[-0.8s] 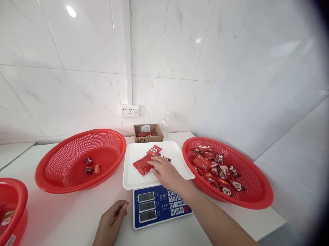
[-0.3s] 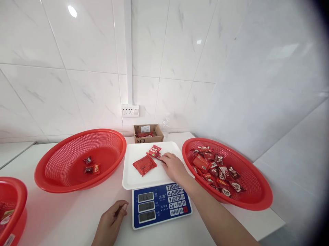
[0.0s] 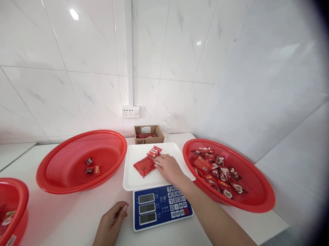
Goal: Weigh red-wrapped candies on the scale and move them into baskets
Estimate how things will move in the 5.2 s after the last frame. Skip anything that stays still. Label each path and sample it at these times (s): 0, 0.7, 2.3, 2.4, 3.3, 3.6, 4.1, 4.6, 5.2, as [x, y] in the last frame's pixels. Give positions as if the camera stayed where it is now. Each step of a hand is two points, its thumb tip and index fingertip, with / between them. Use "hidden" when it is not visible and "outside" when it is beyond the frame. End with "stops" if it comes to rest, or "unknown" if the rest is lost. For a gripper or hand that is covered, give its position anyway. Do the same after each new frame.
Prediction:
red candy with white heart label: hidden hidden hidden hidden hidden [165, 165] [148, 176] stops
red candy with white heart label: hidden hidden hidden hidden hidden [175, 180] [164, 168] [162, 165] [159, 163]
right hand: [156, 164]/[154, 162] [153, 161]/[151, 158] [230, 196]/[219, 182] unknown

